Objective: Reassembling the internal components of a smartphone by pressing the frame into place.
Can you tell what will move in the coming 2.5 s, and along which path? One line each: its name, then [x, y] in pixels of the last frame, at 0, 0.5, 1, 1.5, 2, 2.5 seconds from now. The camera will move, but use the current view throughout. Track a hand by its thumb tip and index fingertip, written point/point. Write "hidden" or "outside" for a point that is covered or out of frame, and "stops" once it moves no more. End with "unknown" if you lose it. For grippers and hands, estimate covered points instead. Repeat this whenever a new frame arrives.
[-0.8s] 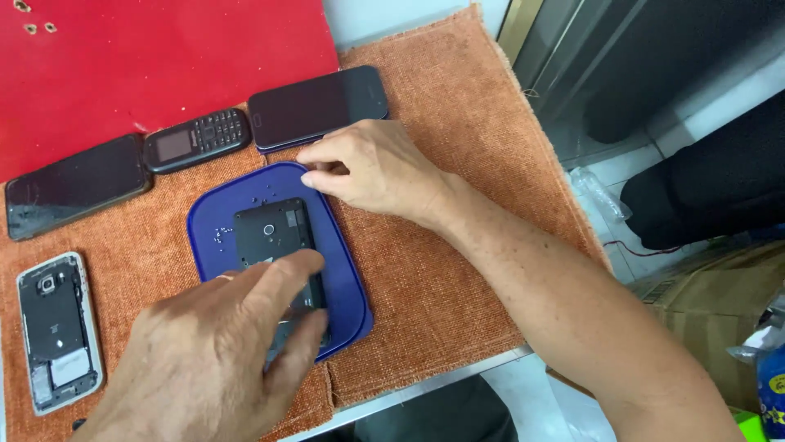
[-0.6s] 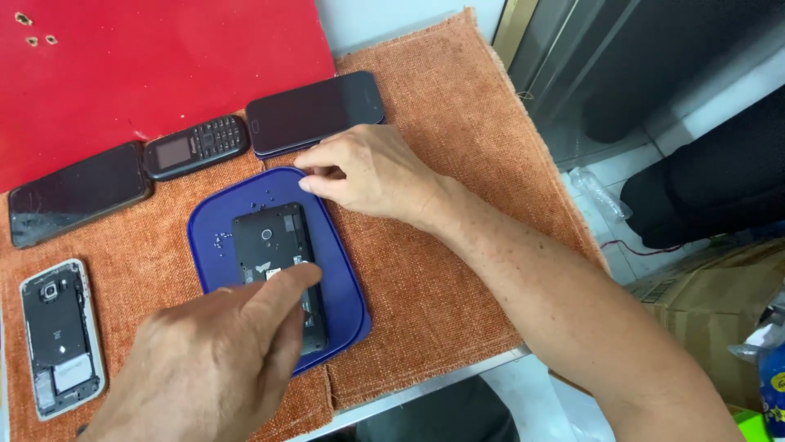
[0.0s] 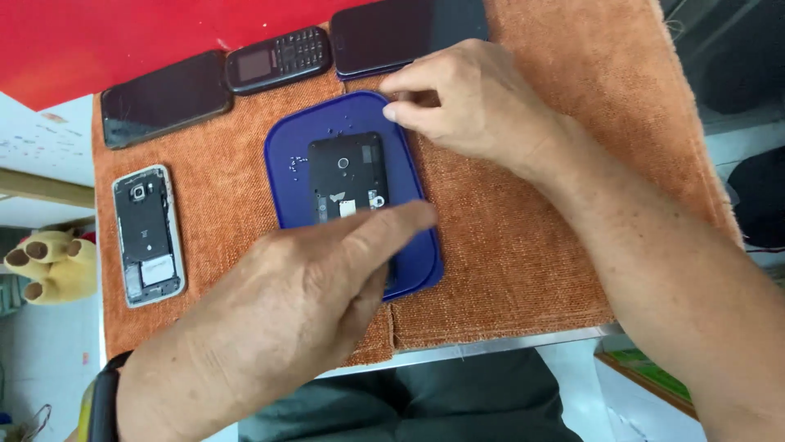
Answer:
left hand: [377, 267]/[424, 207] [389, 252]/[402, 191] [361, 251]/[415, 206] [373, 234]/[382, 205] [366, 240]/[387, 197] [366, 246]/[402, 203]
right hand: [390, 104]/[382, 100] [389, 103]/[378, 95] [391, 104]/[381, 95] [393, 102]/[390, 104] [351, 171]/[359, 75] [348, 183]/[355, 81]

